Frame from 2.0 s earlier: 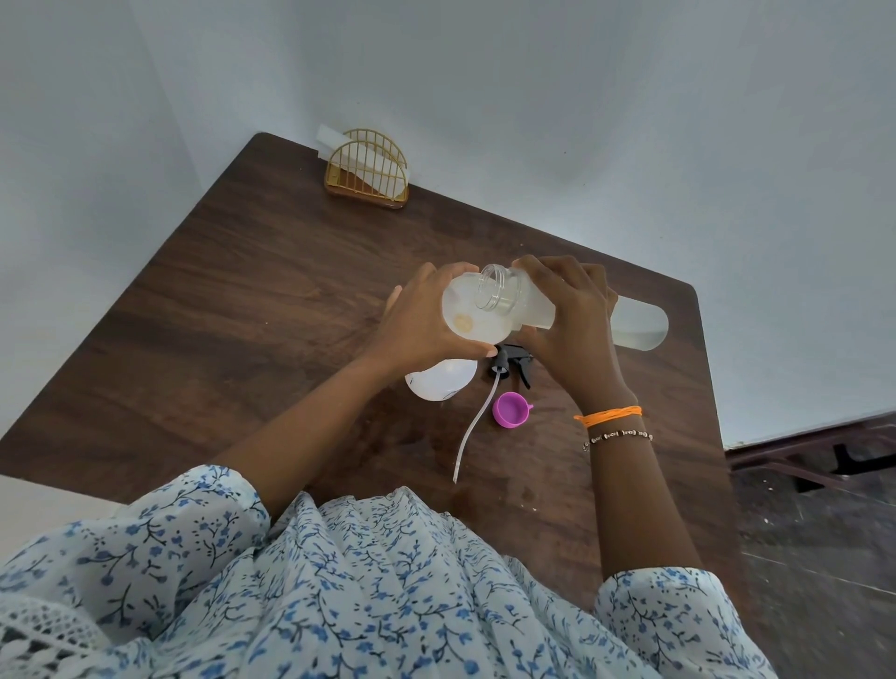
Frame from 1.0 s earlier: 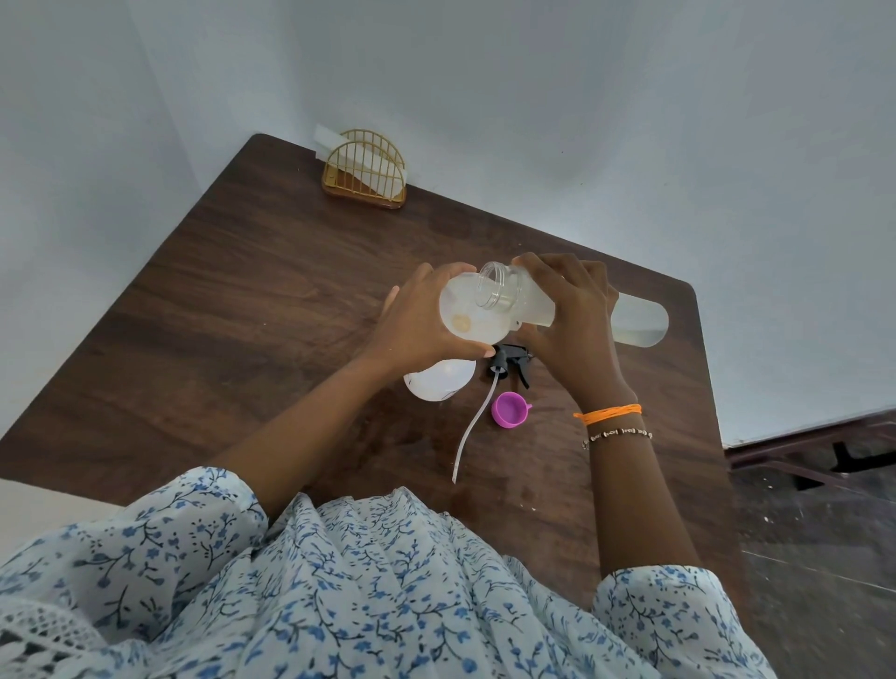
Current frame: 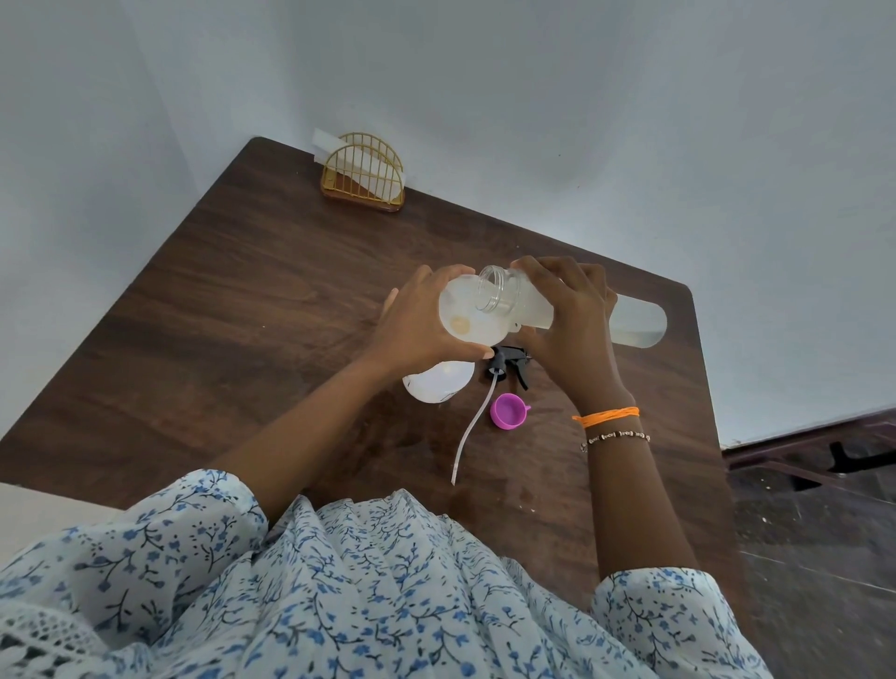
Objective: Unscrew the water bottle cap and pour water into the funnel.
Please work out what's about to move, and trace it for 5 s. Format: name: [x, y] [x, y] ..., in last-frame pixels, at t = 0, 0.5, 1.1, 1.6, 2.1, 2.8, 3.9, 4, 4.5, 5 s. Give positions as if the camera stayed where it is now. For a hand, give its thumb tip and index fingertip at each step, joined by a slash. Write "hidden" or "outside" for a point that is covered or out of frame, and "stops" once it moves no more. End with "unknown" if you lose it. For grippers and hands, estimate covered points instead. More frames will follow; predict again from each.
right hand: [505, 326]/[513, 266] [507, 324]/[516, 267] [509, 322]/[517, 264] [514, 320]/[519, 262] [518, 319]/[522, 263] [520, 318]/[524, 262] [517, 315]/[521, 262] [519, 316]/[523, 263] stops

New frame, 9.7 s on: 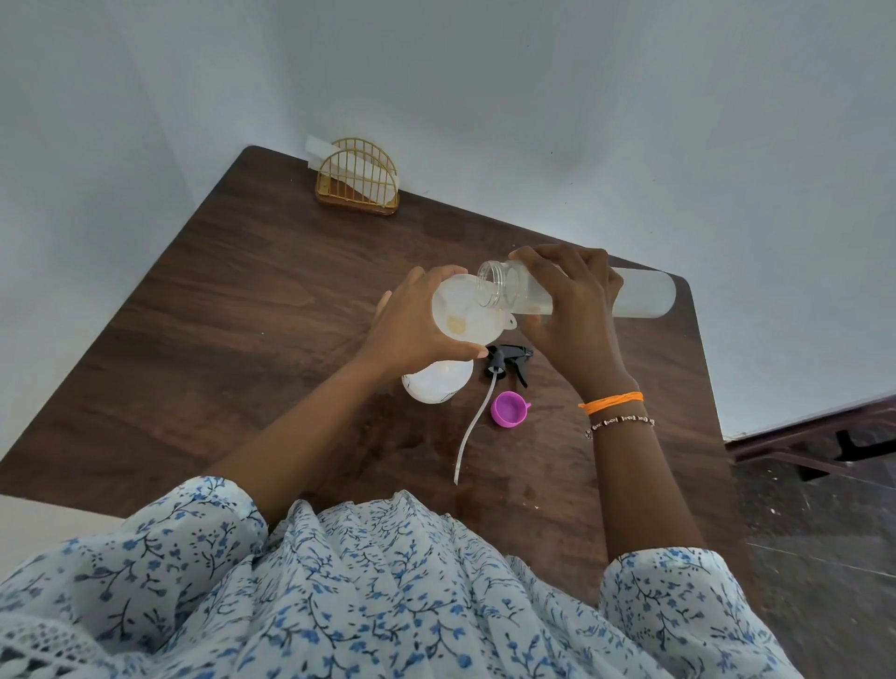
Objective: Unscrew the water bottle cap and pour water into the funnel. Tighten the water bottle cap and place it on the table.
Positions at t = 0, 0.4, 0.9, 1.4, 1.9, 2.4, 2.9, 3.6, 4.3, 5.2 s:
clear water bottle: [577, 288] [577, 289] [575, 291] [554, 298] [553, 280] [575, 190] [554, 196] [544, 191] [563, 52] [571, 46]
purple bottle cap: [510, 409] [510, 409] [510, 409] [510, 409] [510, 409] [510, 409] [510, 408] [534, 363] outside outside
left hand: [488, 347]/[462, 270] [487, 346]/[462, 269] [486, 345]/[461, 269] [492, 348]/[462, 267] [495, 316]/[468, 247] [577, 251]/[555, 191] [565, 241]/[542, 189] [555, 232]/[532, 179] [582, 83]/[542, 10] [589, 66]/outside
right hand: [521, 309]/[516, 256] [521, 310]/[516, 256] [522, 312]/[516, 258] [501, 310]/[516, 254] [532, 281]/[555, 246] [565, 156]/[619, 121] [513, 389]/[515, 370] [519, 367]/[539, 346] outside outside

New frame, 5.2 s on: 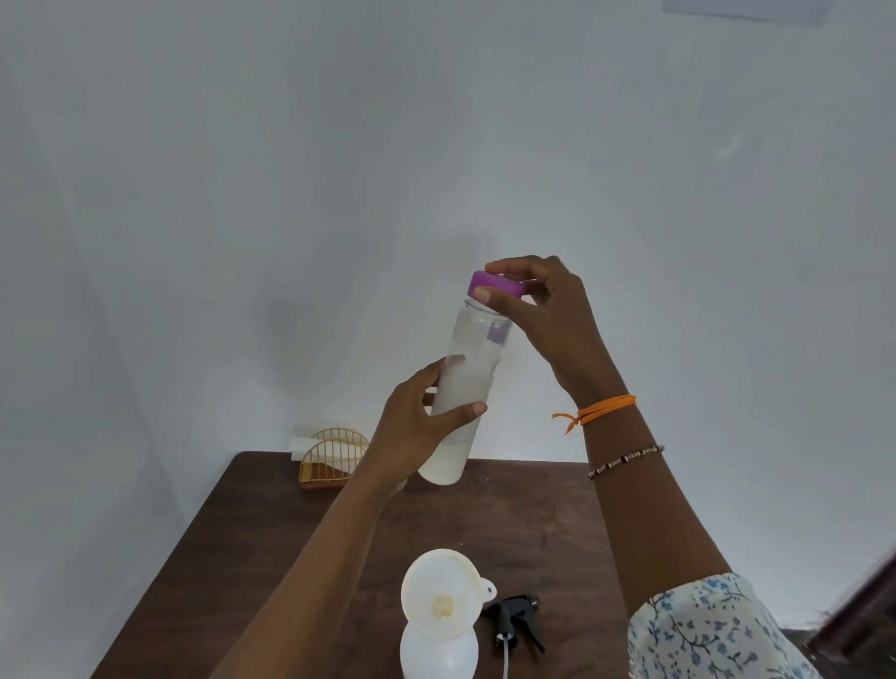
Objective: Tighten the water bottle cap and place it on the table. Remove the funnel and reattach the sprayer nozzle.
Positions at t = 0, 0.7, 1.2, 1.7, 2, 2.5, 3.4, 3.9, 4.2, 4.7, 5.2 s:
clear water bottle: [468, 382] [466, 383] [452, 387] [462, 387] [474, 400] [468, 394] [445, 428] [415, 437] [409, 436] stops
purple bottle cap: [496, 288] [486, 293] [466, 297] [478, 297] [493, 308] [479, 308] [461, 366] [423, 403] [413, 400] [408, 395] [408, 395]
left hand: [483, 395]/[457, 355] [482, 395]/[453, 355] [471, 393]/[441, 360] [479, 397]/[454, 358] [487, 413]/[475, 372] [494, 401]/[465, 367] [446, 454]/[423, 422] [398, 483]/[394, 464] [386, 473]/[384, 458] [392, 474]/[393, 460] [386, 589]/[408, 552]
right hand: [478, 289]/[487, 264] [501, 280]/[512, 252] [516, 292]/[519, 277] [495, 294]/[498, 275] [492, 295]/[470, 277] [466, 307]/[470, 284] [444, 376]/[462, 356] [410, 416]/[427, 397] [402, 412]/[419, 389] [409, 414]/[416, 388] [464, 514]/[449, 515]

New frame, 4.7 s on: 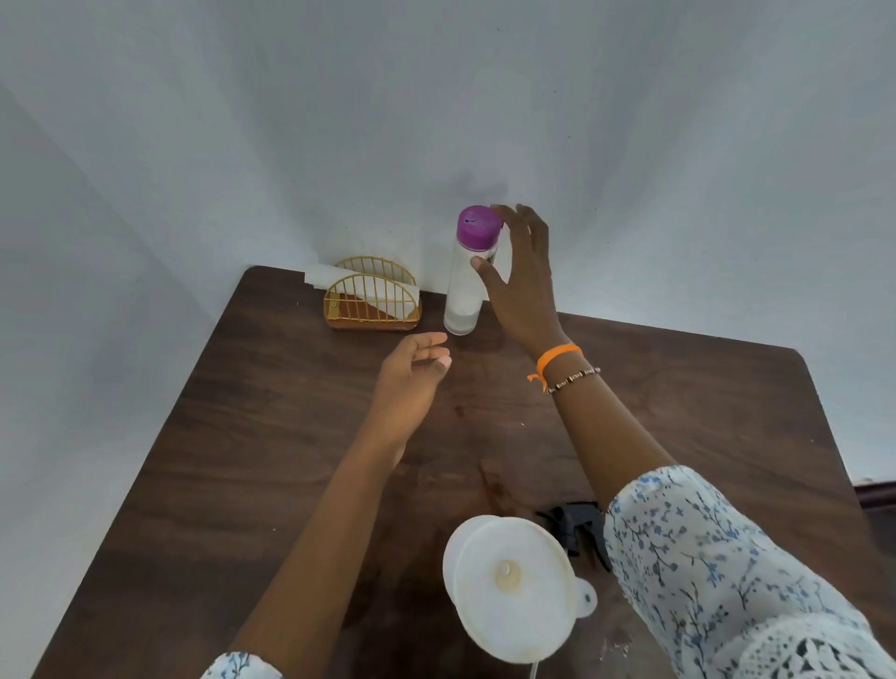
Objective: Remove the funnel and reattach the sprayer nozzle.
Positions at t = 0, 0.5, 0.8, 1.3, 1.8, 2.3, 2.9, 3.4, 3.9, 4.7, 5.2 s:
white plastic funnel: [515, 588] [515, 588] [512, 584] [565, 572] [574, 579] [589, 576] [588, 490] [533, 356] [516, 339] [536, 356] [536, 356]
black sprayer nozzle with tube: [575, 526] [575, 526] [575, 526] [575, 526] [575, 526] [575, 526] [575, 526] [575, 526] [575, 526] [561, 525] [591, 506]
left hand: [445, 356]/[447, 331] [430, 526]/[464, 494] [486, 609]/[477, 542] [508, 595]/[507, 570] [507, 582]/[498, 541] [506, 581]/[501, 540] [487, 525]/[494, 512] [493, 435]/[502, 430] [489, 427]/[502, 422] [468, 590]/[506, 547] [512, 594]/[506, 555]
right hand: [478, 261]/[493, 216] [559, 466]/[535, 466] [542, 559]/[537, 544] [597, 562]/[580, 549] [591, 568]/[575, 553] [599, 574]/[582, 559] [602, 493]/[598, 482] [560, 351]/[552, 341] [536, 337]/[533, 326] [551, 530]/[582, 530] [583, 523]/[614, 518]

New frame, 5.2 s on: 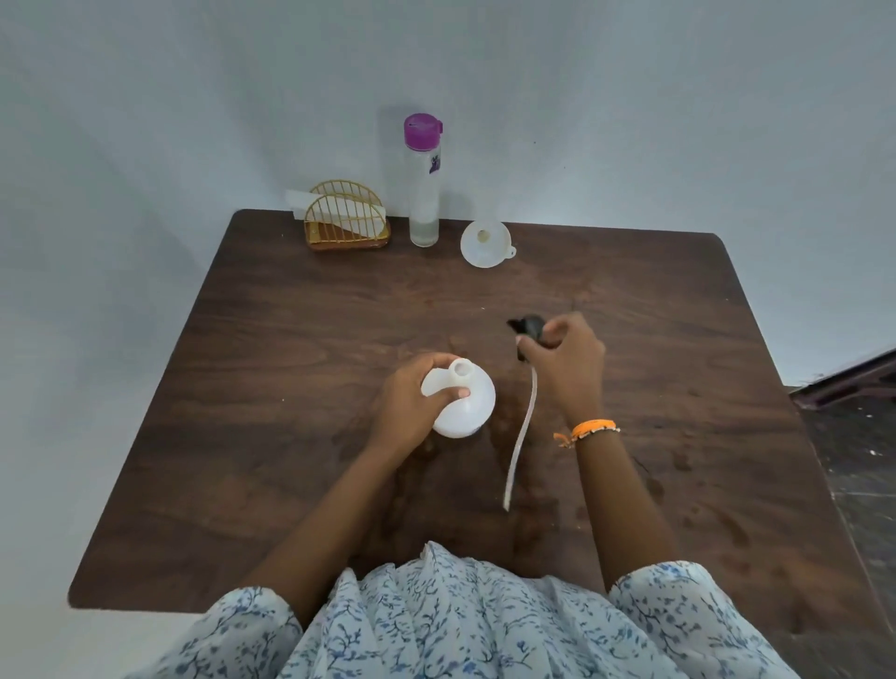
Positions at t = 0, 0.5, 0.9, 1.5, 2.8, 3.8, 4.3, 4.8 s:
black sprayer nozzle with tube: [529, 333] [572, 185] [534, 186] [505, 212] [469, 336] [477, 348] [466, 344] [477, 349]
right hand: [520, 339]/[544, 333] [551, 216]/[593, 212] [516, 227]/[560, 226] [487, 252]/[531, 241] [466, 371]/[461, 353] [450, 383]/[476, 375] [449, 384]/[453, 358] [448, 384]/[471, 373]

